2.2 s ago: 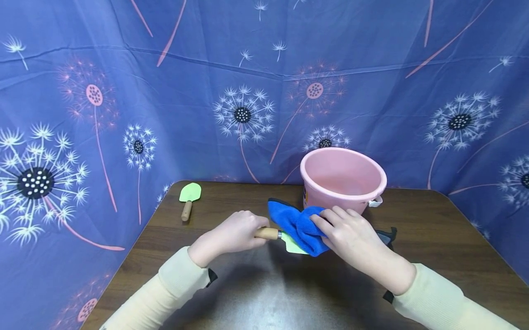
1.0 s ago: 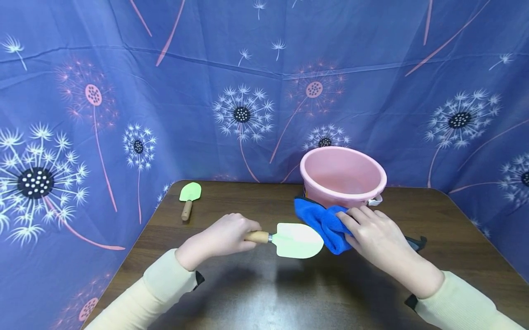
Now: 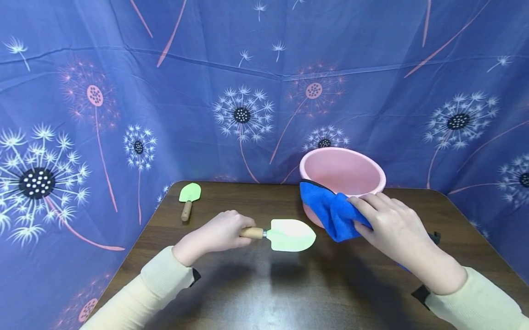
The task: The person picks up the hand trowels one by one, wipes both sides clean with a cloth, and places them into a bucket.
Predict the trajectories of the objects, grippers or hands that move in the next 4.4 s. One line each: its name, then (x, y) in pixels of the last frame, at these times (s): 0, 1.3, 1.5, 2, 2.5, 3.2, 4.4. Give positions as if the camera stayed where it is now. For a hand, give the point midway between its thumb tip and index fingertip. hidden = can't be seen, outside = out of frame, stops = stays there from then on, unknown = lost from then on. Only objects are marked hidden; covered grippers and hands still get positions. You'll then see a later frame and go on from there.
green trowel with wooden handle: (274, 235) (289, 232) (285, 230) (279, 231) (279, 231) (286, 237) (276, 242)
blue cloth: (343, 215) (302, 212) (299, 215) (297, 223) (298, 223) (307, 227) (325, 230)
left hand: (253, 240) (274, 235) (275, 234) (274, 237) (275, 237) (268, 239) (254, 247)
right hand: (360, 209) (318, 209) (316, 213) (310, 223) (310, 226) (320, 224) (339, 228)

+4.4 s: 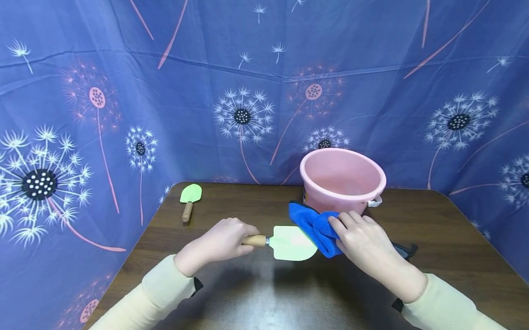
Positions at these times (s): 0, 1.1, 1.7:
green trowel with wooden handle: (276, 242) (278, 214) (283, 200)
blue cloth: (325, 230) (331, 242) (322, 249)
left hand: (254, 247) (261, 227) (266, 214)
right hand: (339, 228) (341, 235) (325, 233)

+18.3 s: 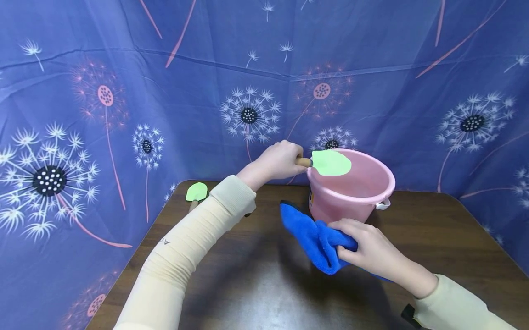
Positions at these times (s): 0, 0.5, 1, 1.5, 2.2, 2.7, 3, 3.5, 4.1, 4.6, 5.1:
green trowel with wooden handle: (318, 163) (329, 167) (339, 175) (341, 188) (338, 188) (335, 189) stops
blue cloth: (326, 243) (321, 246) (316, 248) (314, 250) (316, 252) (317, 252) (316, 250) (319, 250) (323, 252) stops
left hand: (309, 168) (322, 168) (335, 173) (339, 180) (344, 193) (344, 189) (341, 182) (332, 182) (286, 195) (236, 206) (207, 213)
right hand: (339, 240) (333, 244) (328, 245) (326, 247) (326, 249) (327, 248) (328, 248) (333, 247) (339, 250) stops

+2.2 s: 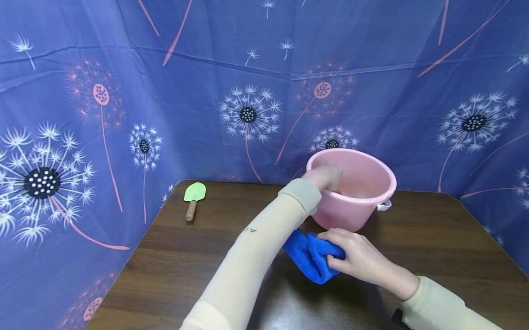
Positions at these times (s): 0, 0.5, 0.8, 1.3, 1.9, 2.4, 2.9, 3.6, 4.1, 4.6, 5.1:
blue cloth: (317, 254) (317, 254) (317, 252) (320, 252) (324, 254) (324, 256) (327, 257) (329, 258) (330, 257) (330, 256) (333, 254)
left hand: (345, 193) (345, 190) (342, 182) (333, 183) (286, 196) (236, 207) (206, 214) (195, 213) (198, 210) (198, 210) (192, 206)
right hand: (327, 251) (328, 250) (329, 250) (335, 250) (341, 252) (341, 254) (344, 254) (346, 254) (346, 254) (347, 253) (351, 251)

